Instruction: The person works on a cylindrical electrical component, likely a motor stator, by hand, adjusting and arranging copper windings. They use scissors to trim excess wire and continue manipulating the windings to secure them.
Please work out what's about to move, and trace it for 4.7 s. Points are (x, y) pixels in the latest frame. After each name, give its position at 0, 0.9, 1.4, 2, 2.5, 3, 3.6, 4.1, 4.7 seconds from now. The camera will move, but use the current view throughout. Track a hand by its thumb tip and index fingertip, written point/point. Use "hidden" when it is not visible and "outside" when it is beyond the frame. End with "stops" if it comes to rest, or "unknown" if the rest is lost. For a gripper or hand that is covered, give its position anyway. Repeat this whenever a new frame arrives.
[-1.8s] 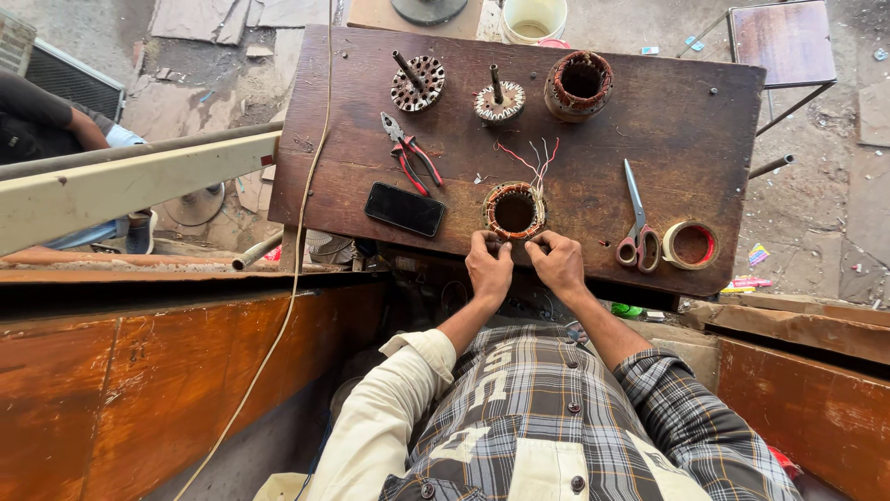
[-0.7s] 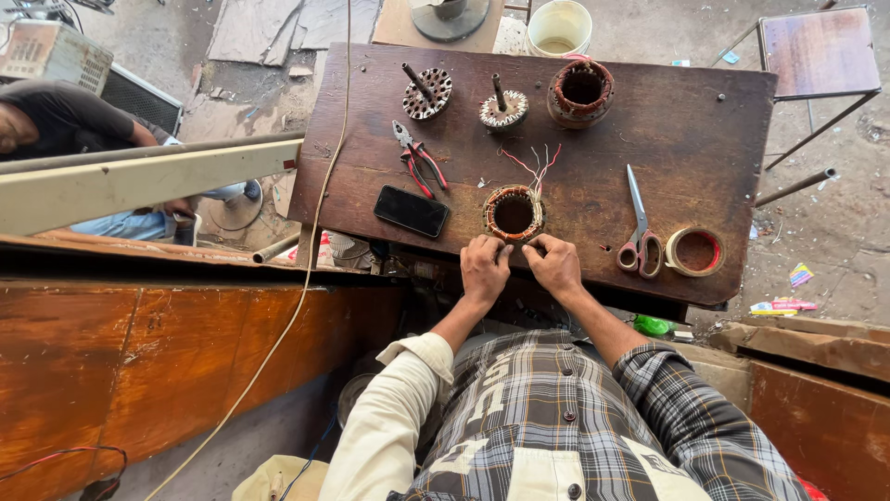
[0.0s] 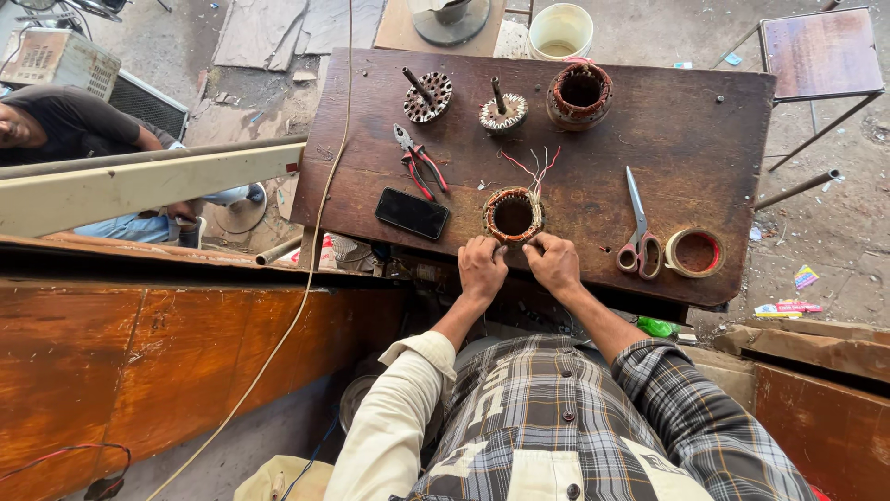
left hand: (504, 244)/(499, 247) (499, 255)/(506, 242) (512, 245)/(506, 241) (508, 252)/(499, 248) (507, 248)/(516, 233) (508, 249)/(508, 228) (507, 260)/(511, 257) (509, 245)/(507, 240) (502, 242)/(496, 243)

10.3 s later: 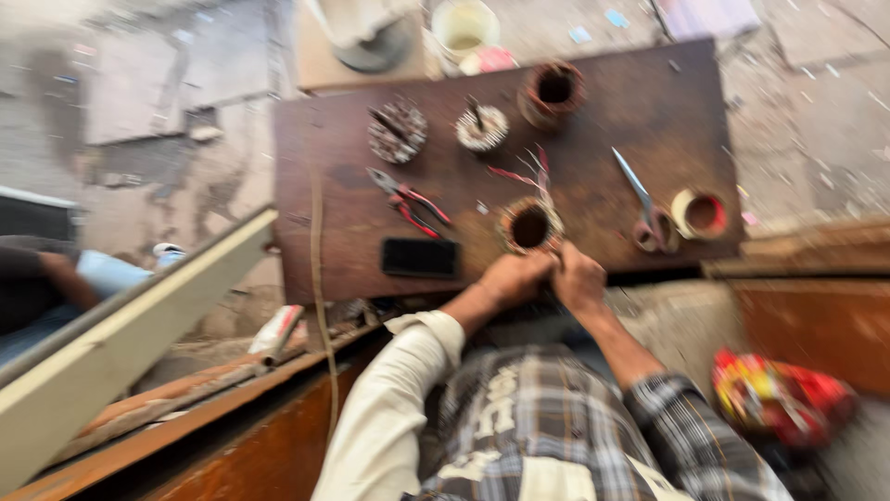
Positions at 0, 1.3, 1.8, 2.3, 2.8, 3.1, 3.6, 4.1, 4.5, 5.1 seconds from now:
copper-wound motor stator with red and white lead wires: (528, 227) (542, 224) (544, 225) (547, 225) (541, 226) stops
left hand: (548, 278)/(558, 265) (551, 256)/(530, 254) (549, 260)/(545, 258) (547, 254)/(543, 258) (545, 250)/(540, 255) (543, 259)/(539, 255) (549, 265)/(547, 257) (547, 262)/(545, 259) (552, 260)/(547, 256) (543, 263)/(543, 256)
right hand: (553, 254)/(560, 251) (561, 248)/(565, 243) (562, 249)/(565, 244) (560, 262)/(561, 257) (559, 262)/(563, 259) (553, 273)/(556, 270) (556, 270)/(560, 267) (557, 262)/(562, 263) (562, 261)/(568, 263) (565, 253)/(570, 254)

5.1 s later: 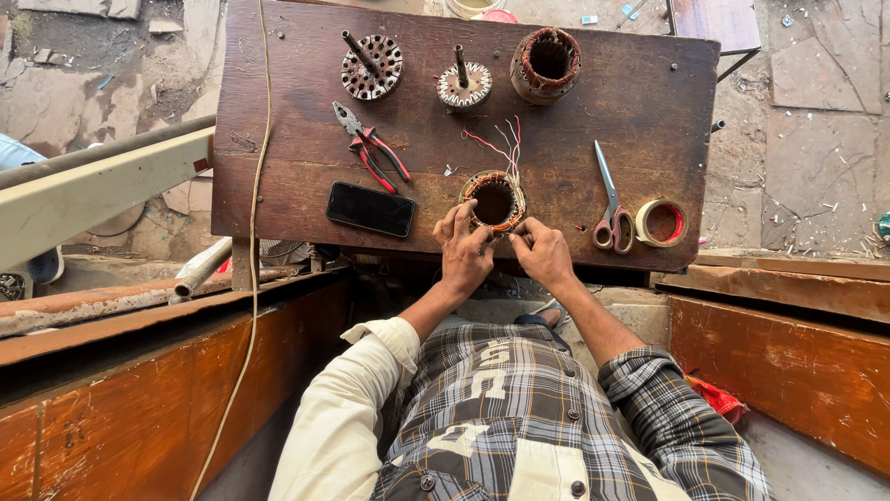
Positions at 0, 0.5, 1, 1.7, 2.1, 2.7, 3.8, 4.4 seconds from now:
left hand: (491, 242)/(491, 235) (497, 243)/(501, 234) (493, 239)/(485, 241) (494, 232)/(489, 236) (495, 224)/(495, 228) (491, 249)/(497, 233) (494, 232)/(489, 235) (495, 240)/(500, 231)
right hand: (514, 236)/(519, 237) (513, 236)/(518, 238) (513, 231)/(519, 232) (514, 228)/(519, 229) (498, 254)/(503, 251) (504, 236)/(511, 234) (513, 246)/(517, 242) (509, 237)/(513, 239)

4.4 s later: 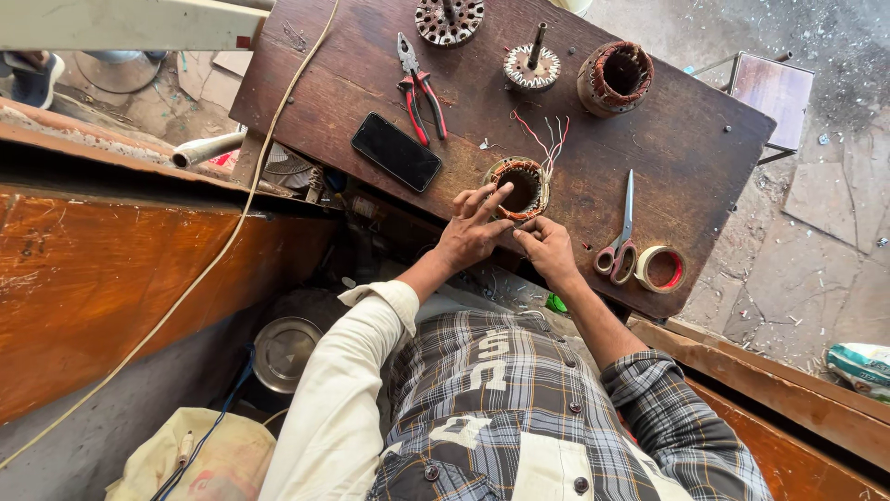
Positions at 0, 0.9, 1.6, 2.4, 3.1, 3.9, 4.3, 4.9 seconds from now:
left hand: (501, 229)/(509, 222) (498, 231)/(496, 221) (500, 234)/(495, 236) (491, 227)/(509, 216) (486, 233)/(508, 220) (484, 224)/(487, 214) (486, 229)/(480, 222) (486, 228)/(501, 224)
right hand: (515, 231)/(518, 235) (521, 235)/(526, 236) (495, 260)/(498, 258) (504, 249)/(509, 231) (503, 255)/(503, 247) (481, 233)/(476, 229) (484, 246)/(481, 240) (496, 248)/(499, 239)

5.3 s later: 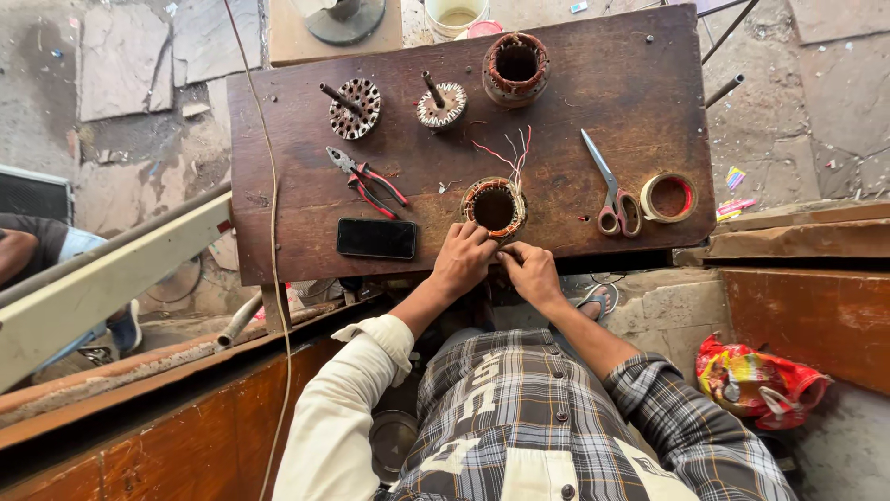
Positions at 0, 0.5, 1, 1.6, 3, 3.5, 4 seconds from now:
right hand: (499, 253)/(502, 249) (510, 248)/(514, 243) (512, 245)/(516, 243) (515, 252)/(519, 248) (517, 243)/(521, 242) (522, 237)/(527, 237) (519, 249)/(524, 246)

